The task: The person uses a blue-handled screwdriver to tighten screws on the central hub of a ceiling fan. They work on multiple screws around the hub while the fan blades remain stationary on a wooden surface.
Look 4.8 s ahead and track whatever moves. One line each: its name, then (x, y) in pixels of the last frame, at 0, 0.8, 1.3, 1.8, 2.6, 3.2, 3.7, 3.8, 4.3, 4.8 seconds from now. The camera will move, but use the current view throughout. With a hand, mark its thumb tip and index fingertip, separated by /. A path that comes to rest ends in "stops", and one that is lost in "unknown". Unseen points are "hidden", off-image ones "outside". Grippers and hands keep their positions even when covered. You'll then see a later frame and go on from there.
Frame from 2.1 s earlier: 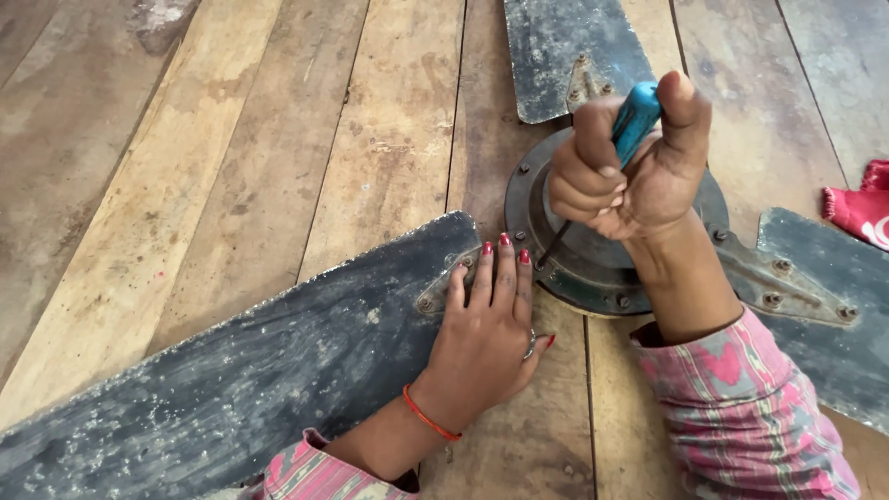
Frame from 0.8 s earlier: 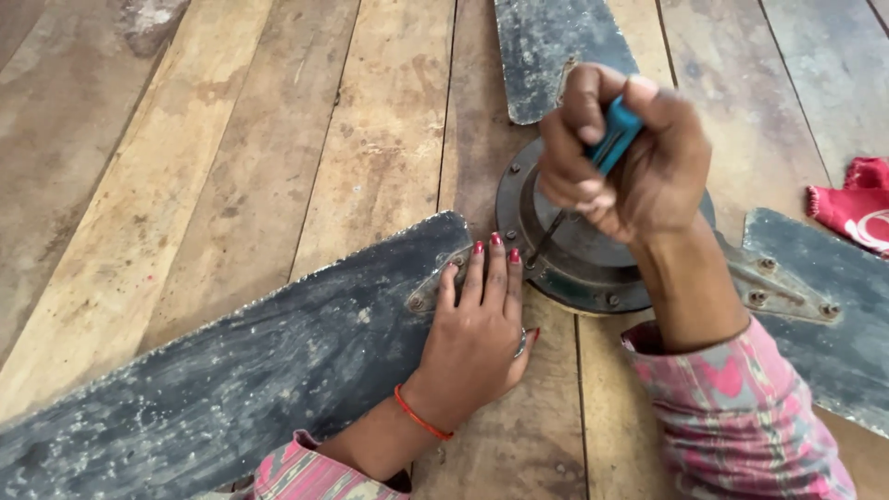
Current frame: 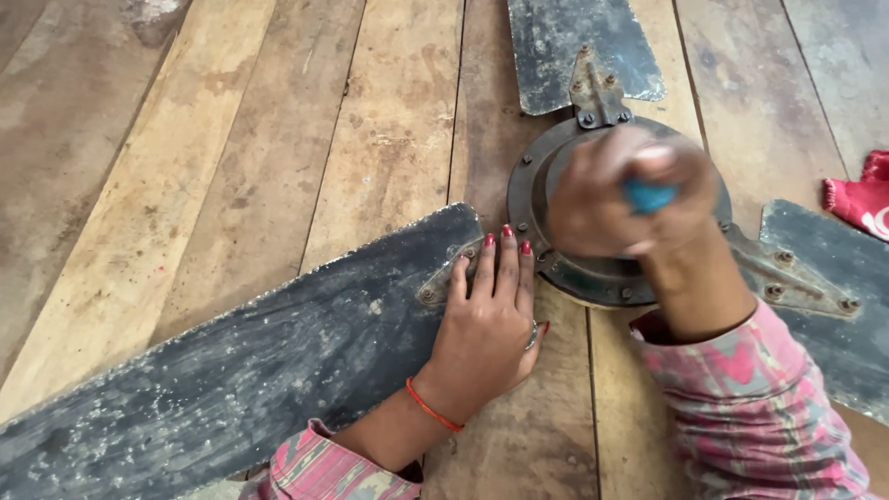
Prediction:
blue-handled screwdriver: (639, 199) (573, 183) (590, 198) (595, 193) (595, 188) (607, 182) (616, 177) (599, 183) (612, 171) (412, 268)
left hand: (540, 327)/(521, 248) (541, 329)/(526, 251) (542, 329)/(527, 249) (542, 329)/(527, 248) (543, 328)/(526, 247) (542, 328)/(527, 247) (542, 328)/(527, 249) (541, 329)/(526, 248) (543, 329)/(527, 250) (536, 341)/(519, 322)
right hand: (648, 151)/(647, 228) (600, 114)/(599, 96) (586, 166)/(602, 117) (617, 178)/(608, 119) (630, 161)/(604, 137) (628, 136)/(652, 79) (626, 136)/(629, 85) (610, 143)/(620, 93) (634, 99)/(636, 103) (442, 260)/(414, 283)

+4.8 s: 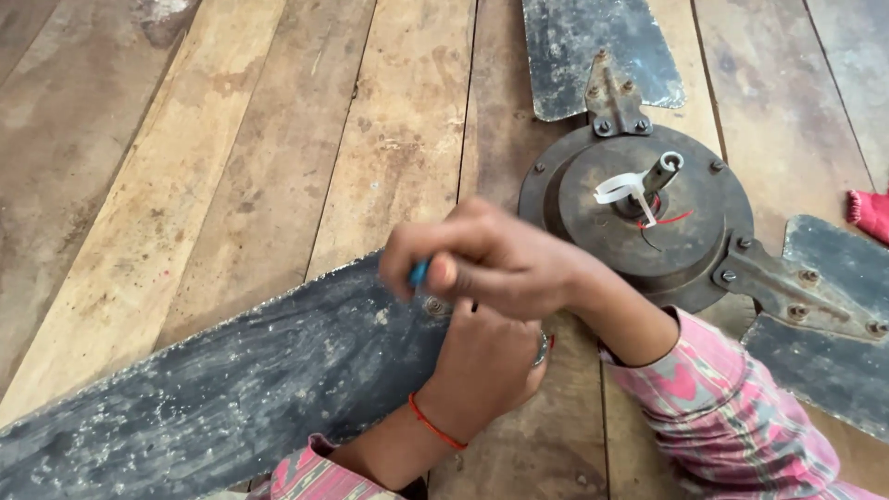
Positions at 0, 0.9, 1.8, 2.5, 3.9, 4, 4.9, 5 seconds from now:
blue-handled screwdriver: (418, 281) (610, 173) (549, 214) (624, 204) (622, 209) (612, 214) (645, 199) (648, 195)
left hand: (542, 352)/(525, 331) (544, 342)/(535, 260) stops
right hand: (449, 274)/(419, 295) (672, 144)/(594, 145) (531, 249)/(508, 182) (673, 152)/(656, 136) (659, 196)/(655, 159) (647, 211)/(633, 160) (677, 170)/(682, 117) (683, 170)/(694, 113)

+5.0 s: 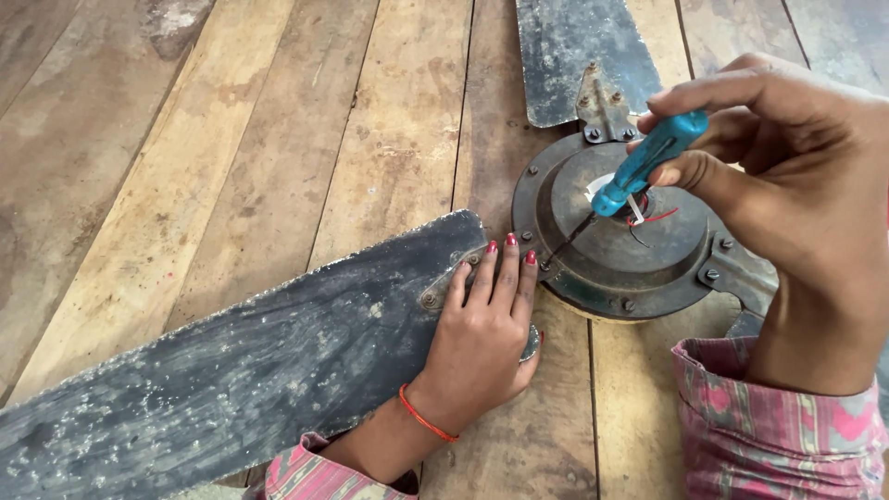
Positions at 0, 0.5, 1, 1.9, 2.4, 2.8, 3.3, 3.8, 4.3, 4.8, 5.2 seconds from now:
blue-handled screwdriver: (622, 185) (607, 184) (625, 145) (603, 148) (597, 155) (606, 158) (589, 168) (586, 172) (562, 164) (582, 148) (578, 150)
right hand: (655, 159)/(663, 104) (613, 165)/(641, 104) (656, 110)/(691, 52) (615, 143)/(622, 51) (592, 145)/(616, 69) (625, 152)/(612, 80) (603, 149)/(609, 102) (585, 155)/(609, 97) (561, 158)/(565, 76) (562, 122)/(600, 62) (586, 118)/(594, 71)

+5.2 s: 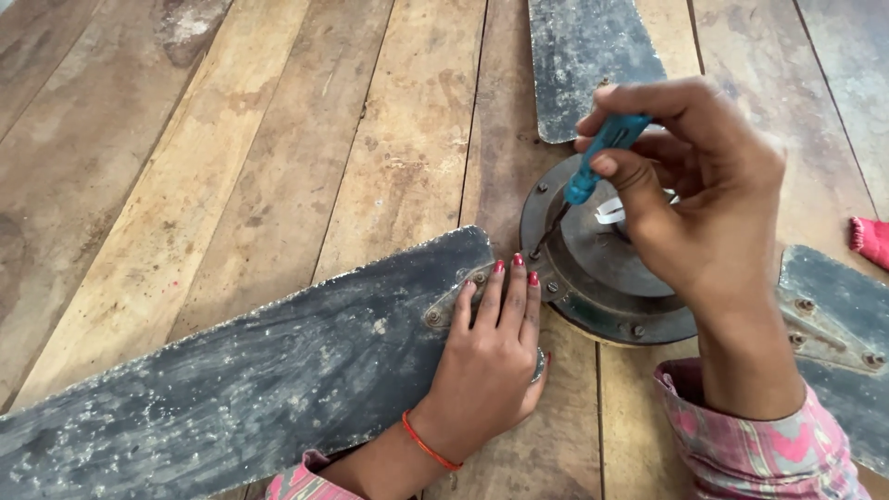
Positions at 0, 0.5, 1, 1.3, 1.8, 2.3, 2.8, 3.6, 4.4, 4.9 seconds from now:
blue-handled screwdriver: (586, 176) (581, 176) (581, 178) (572, 179) (531, 195) (562, 179) (572, 180) (558, 201) (577, 193) (569, 192)
right hand: (595, 144)/(604, 99) (579, 162)/(581, 91) (587, 148)/(584, 91) (581, 144)/(570, 114) (544, 169)/(490, 146) (549, 151)/(584, 76) (585, 145)/(592, 108) (539, 213)/(539, 157) (604, 159)/(587, 140) (560, 162)/(567, 101)

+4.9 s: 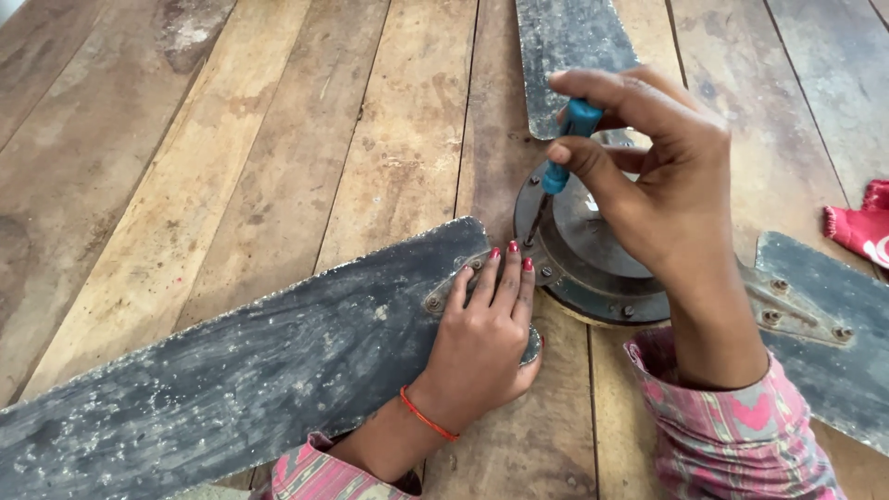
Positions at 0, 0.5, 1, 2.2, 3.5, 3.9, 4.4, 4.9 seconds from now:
blue-handled screwdriver: (560, 167) (588, 148) (587, 147) (575, 159) (571, 154) (585, 141) (595, 153) (578, 162)
right hand: (551, 139)/(555, 82) (587, 103)/(604, 51) (588, 102)/(604, 50) (589, 117)/(584, 66) (599, 115)/(608, 93) (605, 109)/(636, 68) (602, 113)/(654, 82) (587, 139)/(616, 97)

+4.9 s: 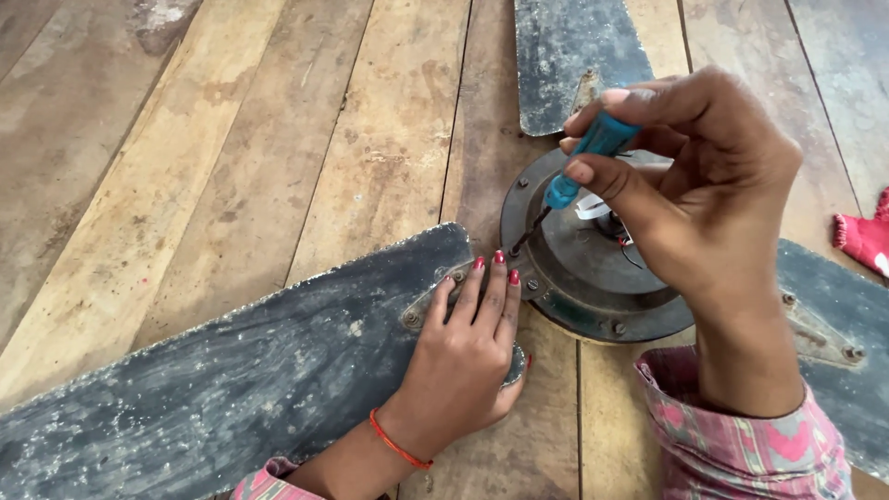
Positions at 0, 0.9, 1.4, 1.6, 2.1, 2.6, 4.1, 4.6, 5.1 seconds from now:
blue-handled screwdriver: (568, 181) (574, 178) (580, 192) (562, 195) (551, 217) (559, 267) (593, 165) (585, 175) (582, 166)
left hand: (519, 365)/(509, 279) (528, 364)/(517, 280) (520, 364)/(511, 283) (518, 360)/(507, 279) (518, 362)/(507, 277) (531, 369)/(515, 280) (612, 187)/(597, 157) (612, 205)/(570, 174) (602, 183)/(596, 146)
right hand: (579, 155)/(612, 109) (597, 153)/(618, 105) (646, 57)/(629, 132) (616, 70)/(621, 145) (598, 127)/(612, 179) (558, 258)/(553, 215) (594, 171)/(618, 115) (609, 161)/(603, 114) (585, 179)/(605, 105)

